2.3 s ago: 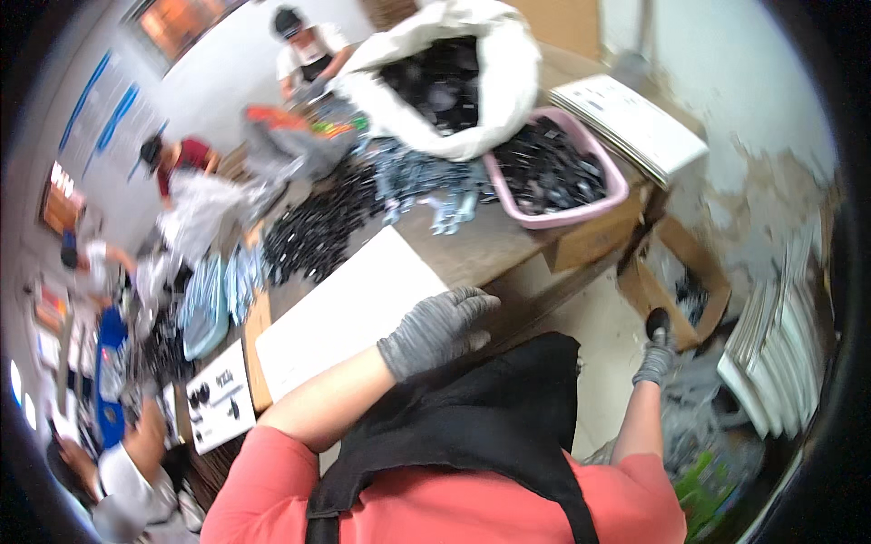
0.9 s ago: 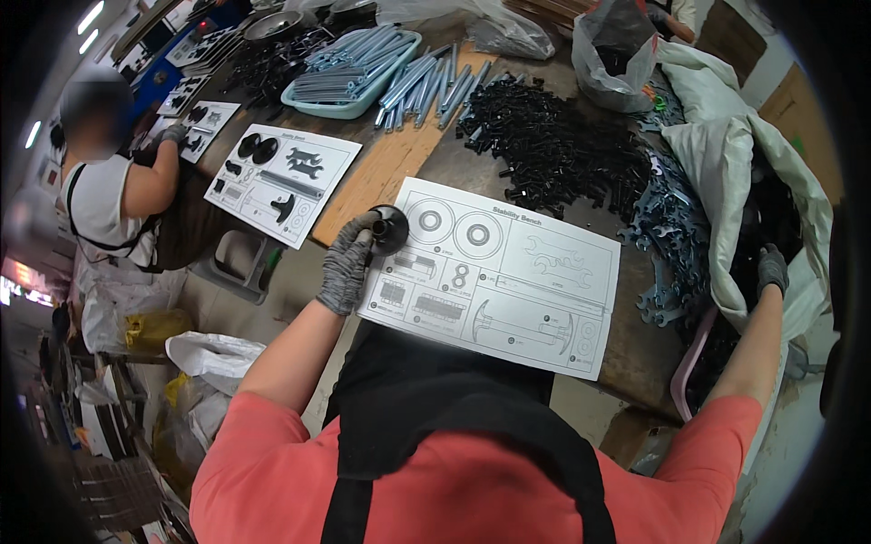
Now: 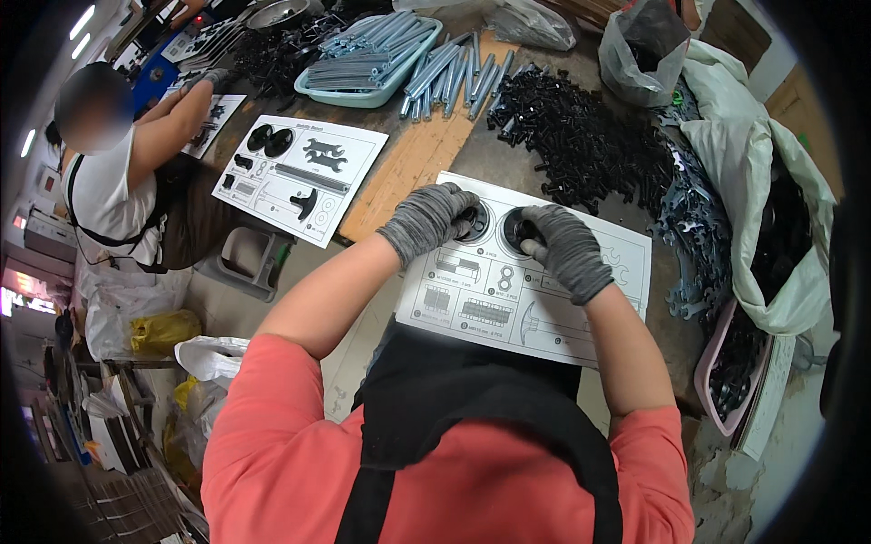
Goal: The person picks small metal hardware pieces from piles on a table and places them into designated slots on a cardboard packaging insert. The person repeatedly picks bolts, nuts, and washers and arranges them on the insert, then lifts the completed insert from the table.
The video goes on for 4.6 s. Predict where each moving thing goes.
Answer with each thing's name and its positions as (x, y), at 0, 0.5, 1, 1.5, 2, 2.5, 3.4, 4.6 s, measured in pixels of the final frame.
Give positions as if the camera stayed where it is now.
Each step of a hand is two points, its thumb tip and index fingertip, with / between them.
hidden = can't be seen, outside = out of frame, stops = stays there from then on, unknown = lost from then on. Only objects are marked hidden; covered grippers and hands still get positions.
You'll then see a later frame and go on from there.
short black bolts: hidden hidden hidden hidden (443, 273) (439, 296) (447, 286) (448, 296)
short black bolt: hidden hidden hidden hidden hidden (527, 228) (457, 292) (457, 299)
left hand: (466, 227)/(473, 201) (478, 211)/(477, 174) (545, 198)/(556, 184) (534, 187)/(549, 174) (437, 283)/(449, 261) (434, 326)/(422, 265) (441, 303)/(463, 269) (468, 192)/(458, 161)
right hand: (533, 239)/(532, 218) (562, 230)/(566, 205) (580, 200)/(576, 178) (591, 188)/(588, 182) (563, 182)/(559, 178) (531, 221)/(528, 216) (467, 310)/(479, 297) (531, 322)/(528, 308)

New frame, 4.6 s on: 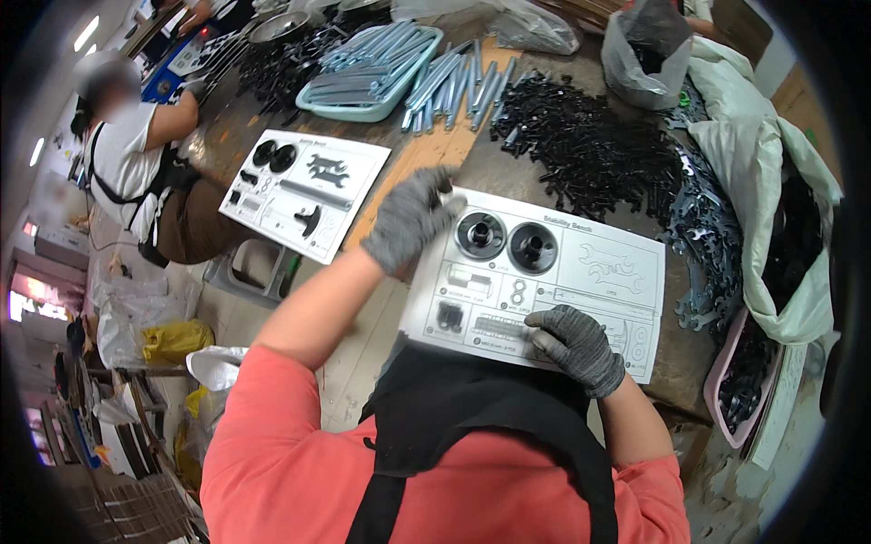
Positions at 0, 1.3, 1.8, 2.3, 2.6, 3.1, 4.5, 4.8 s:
silver metal rod: hidden (600, 239) (596, 300) (600, 300) stops
flat silver wrench: hidden hidden (682, 289) (674, 296) (686, 280) (680, 308) (589, 241) (602, 253)
flat silver wrench: hidden hidden hidden hidden hidden (691, 309) (609, 271) (608, 272)
left hand: (465, 208)/(455, 176) (537, 253)/(546, 237) (540, 300)/(543, 283) (543, 300)/(553, 283) (536, 290)/(545, 275) (546, 290)/(550, 265) (567, 254)/(571, 232) (592, 257)/(577, 250)
right hand: (533, 338)/(530, 323) (681, 234)/(682, 224) (688, 295)/(700, 281) (678, 297)/(684, 284) (685, 286)/(689, 280) (674, 324)/(687, 311) (626, 277)/(631, 262) (622, 283)/(631, 271)

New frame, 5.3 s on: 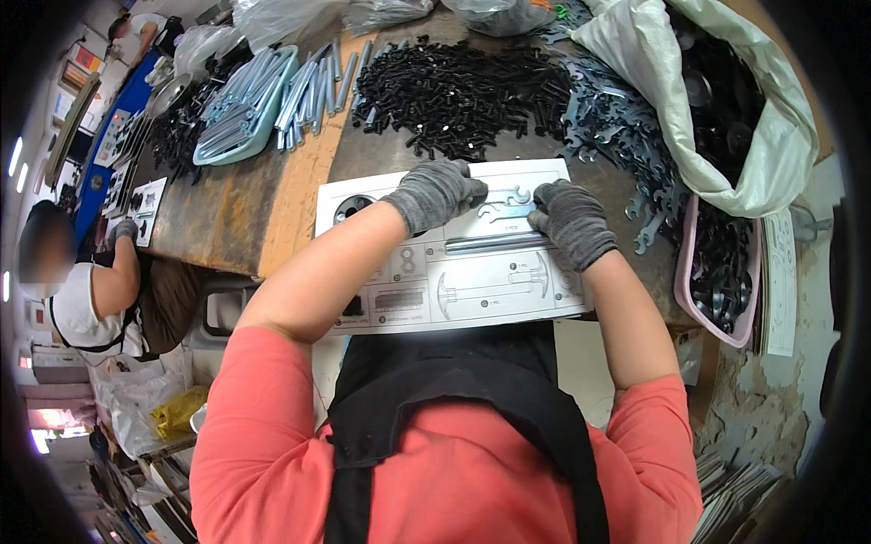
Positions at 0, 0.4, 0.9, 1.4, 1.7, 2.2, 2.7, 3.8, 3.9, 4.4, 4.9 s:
black T-shaped knob: hidden hidden hidden (590, 268) (541, 271) (532, 276) stops
left hand: (462, 199)/(478, 195) (442, 205)/(452, 168) (388, 239)/(395, 208) (348, 262)/(348, 235) (314, 268)/(311, 244) (312, 272)/(310, 252) (315, 258)/(311, 238) (310, 262)/(309, 246) (310, 262)/(307, 243) (328, 219)/(328, 195) (463, 147)/(470, 120)
right hand: (531, 217)/(538, 201) (651, 223)/(657, 212) (688, 260)/(684, 249) (597, 254)/(601, 242) (560, 281)/(569, 264) (540, 280)/(544, 260) (565, 169)/(572, 150) (533, 134)/(548, 122) (531, 129)/(547, 118) (528, 147)/(531, 121) (536, 144)/(539, 127)

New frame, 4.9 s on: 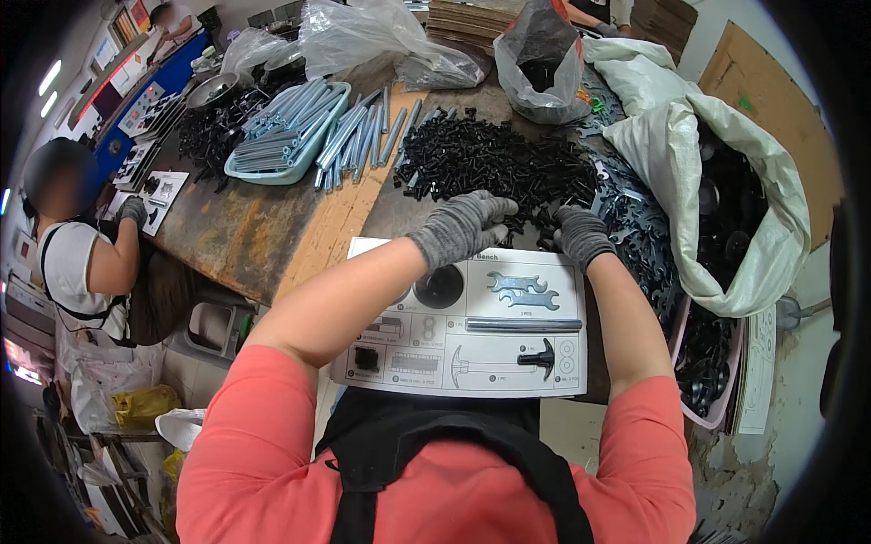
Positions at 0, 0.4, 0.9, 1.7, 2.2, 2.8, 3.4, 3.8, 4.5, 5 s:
printed cardboard insert: (463, 321) (463, 321) (463, 321) (463, 321) (463, 321) (463, 321) (461, 316) (454, 313) (363, 300) (300, 275)
long black bolt: hidden hidden (375, 310) (385, 314) (390, 308) (398, 315) (194, 239) stops
long black bolt: hidden (522, 223) (428, 319) (430, 329) (418, 328) (193, 243) stops
left hand: (500, 232)/(511, 207) (504, 220)/(512, 206) (350, 318)/(355, 310) (355, 313)/(354, 313) (355, 317)/(368, 302) (374, 332)/(378, 308) (348, 385)/(336, 340) (336, 364)/(333, 331) (245, 312)/(258, 299) (260, 309)/(268, 298)
right hand: (558, 236)/(563, 219) (523, 228)/(522, 212) (419, 334)/(421, 321) (416, 325)/(423, 319) (422, 342)/(420, 326) (476, 336)/(477, 316) (590, 343)/(592, 318) (582, 350)/(572, 318) (482, 360)/(470, 327) (383, 342)/(362, 309)

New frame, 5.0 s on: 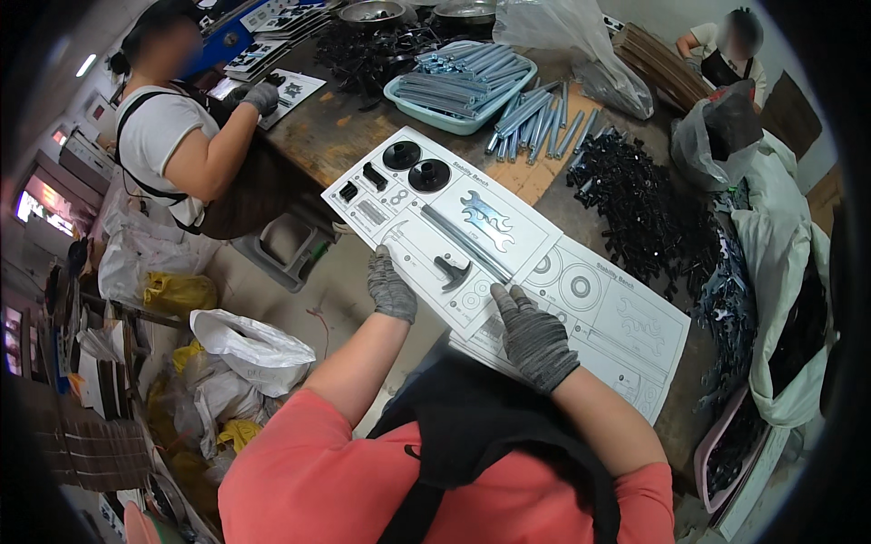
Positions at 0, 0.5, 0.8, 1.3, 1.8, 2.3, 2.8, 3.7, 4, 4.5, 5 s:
printed cardboard insert: (435, 228) (383, 195) (370, 186) (380, 175) stops
silver metal rod: hidden hidden hidden hidden hidden hidden (655, 241) (625, 357) stops
flat silver wrench: hidden hidden hidden hidden hidden hidden hidden hidden hidden (691, 318) (671, 284)
flat silver wrench: hidden hidden hidden hidden hidden hidden hidden hidden hidden (714, 307) (691, 337)
left hand: (377, 245)/(387, 237) (333, 209)/(340, 201) (316, 202)/(314, 200) (579, 192)/(576, 172) (570, 183)/(566, 171) (567, 162)/(558, 151) (605, 218)/(614, 196) (575, 327)/(585, 318) (651, 310)/(653, 294) (681, 329)/(678, 299) (656, 280)/(647, 269)
right hand: (509, 328)/(499, 288) (556, 337)/(553, 297) (603, 343)/(606, 309) (603, 367)/(609, 337) (606, 379)/(611, 352) (613, 385)/(618, 359) (660, 341)/(684, 313) (663, 375)/(667, 364) (697, 314)/(706, 309) (716, 306)/(719, 310) (699, 343)/(690, 344)

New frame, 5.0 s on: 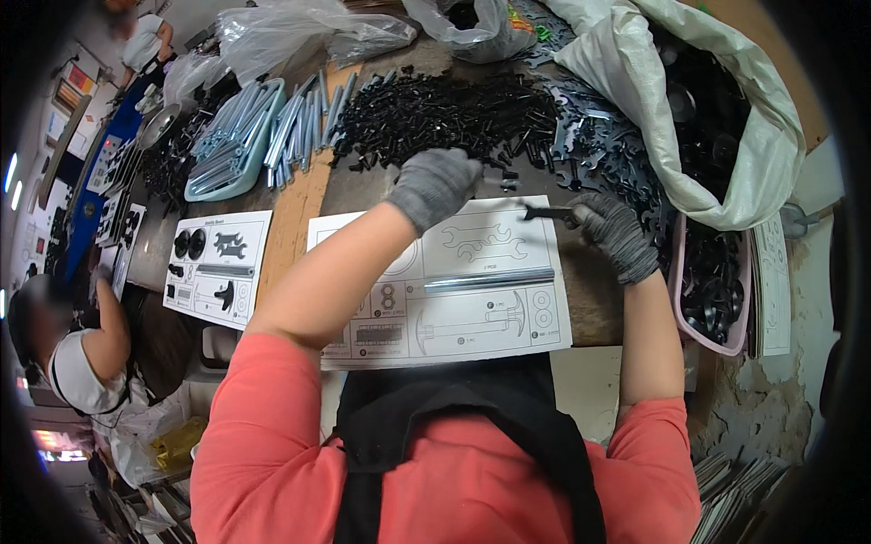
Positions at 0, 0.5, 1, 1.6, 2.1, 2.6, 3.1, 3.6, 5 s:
flat silver wrench: (493, 177) (467, 227) (480, 235) (474, 236) (474, 236) (474, 236) (474, 236) (474, 236) hidden
flat silver wrench: (550, 212) (487, 250) (496, 249) (492, 250) (492, 250) (492, 250) (492, 250) (492, 250) hidden
left hand: (478, 183)/(465, 179) (443, 239)/(454, 219) (447, 239)/(463, 228) (429, 244)/(440, 216) (361, 238)/(354, 209) (364, 238)/(356, 213) (369, 236)/(360, 210) (365, 239)/(357, 214) (341, 236)/(344, 216)
right hand: (577, 207)/(571, 214) (493, 237)/(482, 218) (524, 254)/(532, 239) (538, 249)/(545, 230) (682, 282)/(690, 270) (694, 269)/(704, 252) (512, 320)/(515, 300) (618, 216)/(627, 184) (406, 253)/(401, 235)

